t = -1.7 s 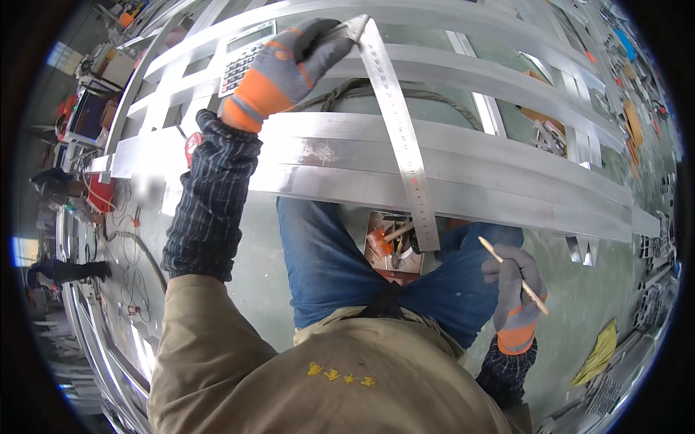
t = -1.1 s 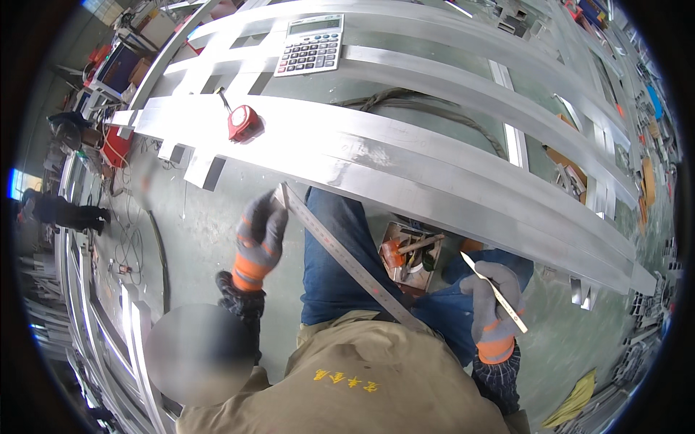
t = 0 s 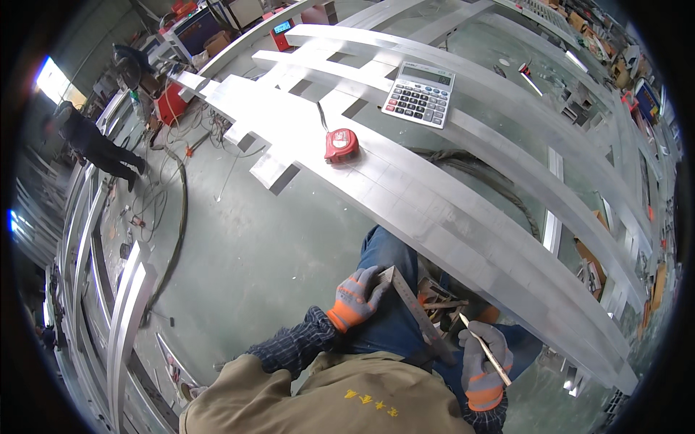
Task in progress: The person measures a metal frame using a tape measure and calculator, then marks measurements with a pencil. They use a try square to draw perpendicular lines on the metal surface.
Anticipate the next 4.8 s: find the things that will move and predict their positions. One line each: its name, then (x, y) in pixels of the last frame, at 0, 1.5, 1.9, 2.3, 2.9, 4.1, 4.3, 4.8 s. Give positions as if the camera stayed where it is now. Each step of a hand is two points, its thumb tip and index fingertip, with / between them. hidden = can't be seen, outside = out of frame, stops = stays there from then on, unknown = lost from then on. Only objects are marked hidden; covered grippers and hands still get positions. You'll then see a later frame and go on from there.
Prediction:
steel try square: (417, 310) (411, 312) (408, 310) (404, 305) (400, 304) (389, 311) (395, 313) (505, 294)
wooden pencil: (485, 349) (481, 343) (481, 346) (475, 351) (471, 353) (472, 364) (481, 367) (494, 395)
left hand: (383, 288)/(378, 268) (378, 286)/(375, 269) (374, 283)/(372, 268) (372, 280)/(371, 264) (370, 278)/(368, 264) (353, 272)/(353, 258) (354, 256)/(358, 237) (508, 215)/(520, 198)
right hand: (470, 340)/(474, 330) (463, 335)/(468, 325) (463, 338)/(470, 327) (460, 341)/(463, 330) (454, 344)/(462, 333) (463, 349)/(469, 337) (467, 361)/(476, 350) (483, 374)/(477, 365)

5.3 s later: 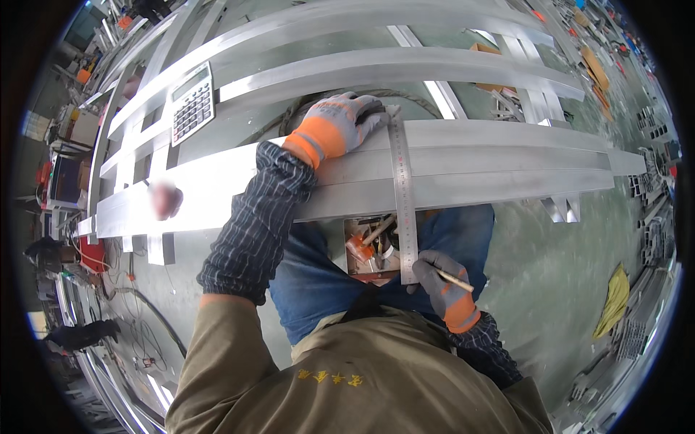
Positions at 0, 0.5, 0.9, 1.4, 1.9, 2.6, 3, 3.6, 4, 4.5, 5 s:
steel try square: (404, 193) (403, 195) (405, 195) (407, 195) (408, 195) (410, 194) (412, 193) (432, 193) stops
wooden pencil: (447, 277) (449, 273) (485, 213) (450, 156) (443, 152) (446, 162) (458, 232) (506, 229) (508, 200) (476, 154) (464, 144)
left hand: (378, 120)/(370, 100) (378, 126)/(370, 108) (376, 124)/(371, 106) (379, 125)/(377, 108) (379, 127)/(373, 113) (382, 127)/(376, 112) (379, 122)/(372, 108) (405, 124)/(394, 106) stops
right hand: (419, 265)/(412, 261) (432, 266)/(428, 254) (467, 198)/(462, 179) (434, 151)/(429, 140) (427, 148)/(424, 137) (429, 160)/(425, 149) (440, 232)/(438, 223) (496, 215)/(487, 201) (496, 190)/(490, 173) (464, 147)/(459, 136) (450, 139)/(447, 129)

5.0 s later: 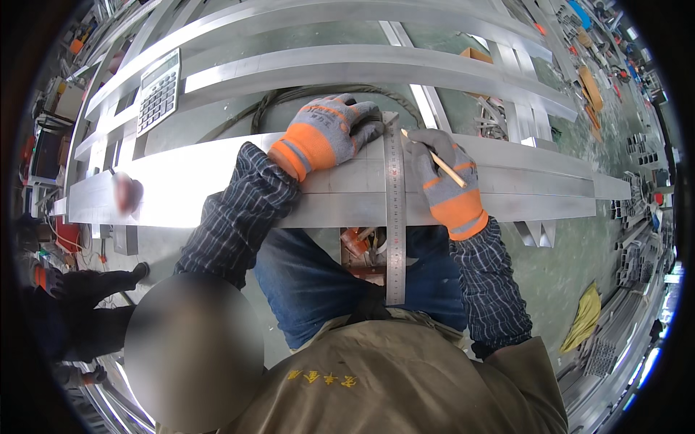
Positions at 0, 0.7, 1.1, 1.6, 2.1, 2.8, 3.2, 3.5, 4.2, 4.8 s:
steel try square: (396, 205) (391, 204) (411, 201) (414, 205) (416, 206) (421, 205) (421, 204) (421, 205) (430, 203) (442, 206)
wooden pencil: (434, 158) (460, 277) (484, 278) (488, 267) (492, 255) (467, 172) (460, 161) (470, 190) (505, 274) (510, 245)
left hand: (374, 128)/(369, 108) (372, 127)/(368, 107) (391, 128)/(387, 106) (387, 130)/(390, 105) (385, 131)/(393, 104) (393, 131)/(397, 108) (391, 132)/(396, 108) (393, 131)/(397, 107) (410, 127)/(406, 104) (417, 131)/(425, 105)
right hand: (418, 152)/(416, 140) (440, 271)/(440, 270) (471, 268)/(468, 261) (474, 257)/(472, 248) (479, 240)/(476, 233) (453, 164)/(452, 150) (448, 156)/(446, 143) (454, 186)/(452, 177) (494, 265)/(496, 250) (501, 236)/(501, 218)

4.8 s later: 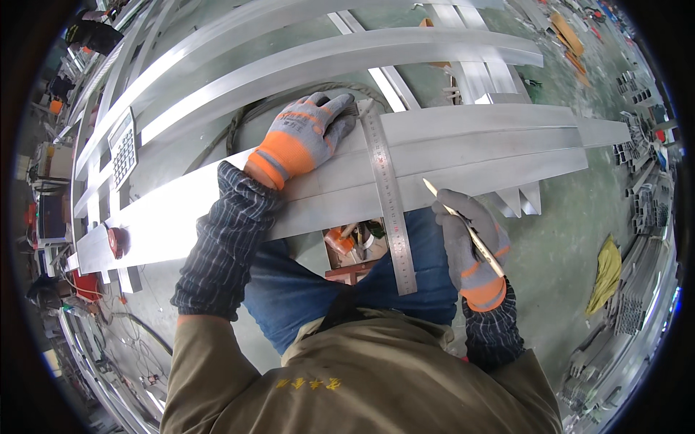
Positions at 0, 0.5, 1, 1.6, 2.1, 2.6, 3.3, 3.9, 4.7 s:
steel try square: (390, 194) (389, 193) (393, 195) (391, 193) (417, 188) stops
wooden pencil: (465, 227) (442, 169) (419, 140) (451, 247) (494, 256) (496, 219) (451, 138) (471, 188) (511, 143)
left hand: (343, 123)/(347, 94) (344, 125)/(346, 99) (346, 125)/(347, 101) (348, 121)/(347, 96) (375, 116)/(370, 91) stops
right hand: (452, 217)/(446, 198) (428, 164)/(422, 148) (407, 138)/(399, 125) (440, 242)/(435, 240) (485, 243)/(475, 236) (491, 206)/(476, 192) (437, 133)/(433, 120) (456, 190)/(454, 179) (503, 131)/(496, 115)

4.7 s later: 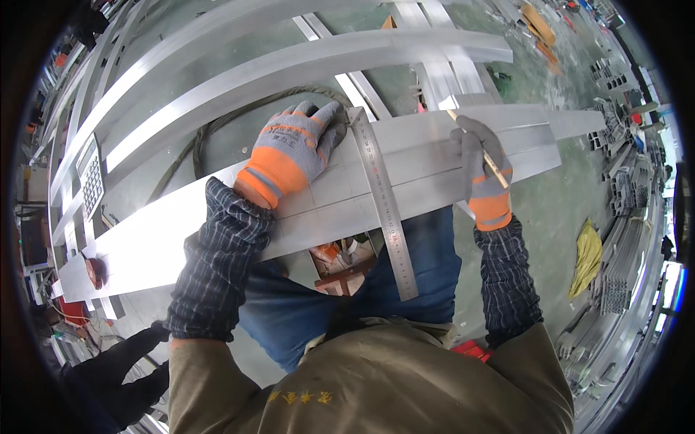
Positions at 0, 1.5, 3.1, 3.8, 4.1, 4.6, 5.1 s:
steel try square: (386, 201) (403, 193) (401, 192) (405, 191) (402, 191) (426, 185) (428, 187)
wooden pencil: (480, 149) (461, 147) (442, 143) (460, 189) (490, 241) (514, 247) (517, 222)
left hand: (334, 131)/(332, 106) (359, 123)/(359, 93) (354, 123)/(360, 95) (365, 120)/(358, 99) (356, 120)/(360, 92) (390, 115)/(379, 91) (387, 116)/(389, 89)
right hand: (471, 137)/(464, 120) (450, 142)/(444, 123) (429, 142)/(423, 127) (447, 188)/(442, 179) (475, 241)/(476, 234) (504, 239)/(501, 231) (506, 215)/(506, 202)

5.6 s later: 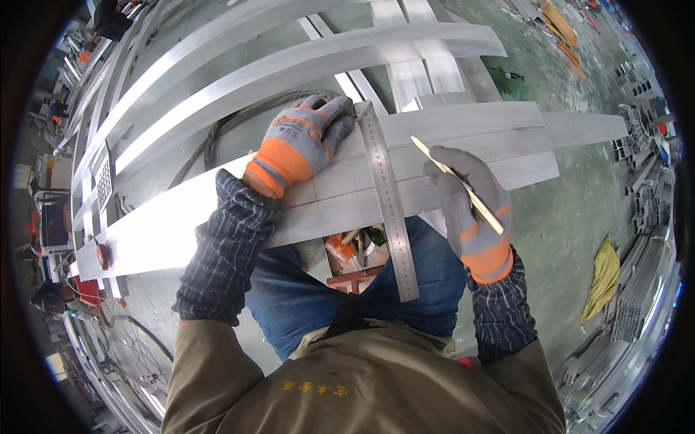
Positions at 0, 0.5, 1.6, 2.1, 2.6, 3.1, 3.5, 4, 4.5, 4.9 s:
steel try square: (389, 199) (392, 197) (388, 196) (386, 199) (417, 192) (413, 193) (411, 193) (417, 194) (417, 193) (409, 192)
wooden pencil: (458, 183) (421, 142) (502, 145) (489, 142) (485, 143) (486, 147) (466, 151) (451, 142) (471, 204) (509, 260)
left hand: (344, 124)/(345, 100) (344, 125)/(349, 101) (343, 122)/(345, 99) (339, 126)/(342, 100) (374, 118)/(369, 95) (367, 119)/(365, 96) (369, 121)/(368, 100) (371, 122)/(371, 100) (378, 118)/(370, 99) (365, 116)/(363, 95)
right hand: (451, 180)/(442, 154) (408, 139)/(403, 125) (496, 138)/(486, 121) (480, 134)/(475, 118) (476, 137)/(471, 121) (477, 144)/(474, 123) (453, 148)/(449, 131) (443, 138)/(434, 124) (461, 201)/(457, 193) (497, 253)/(492, 246)

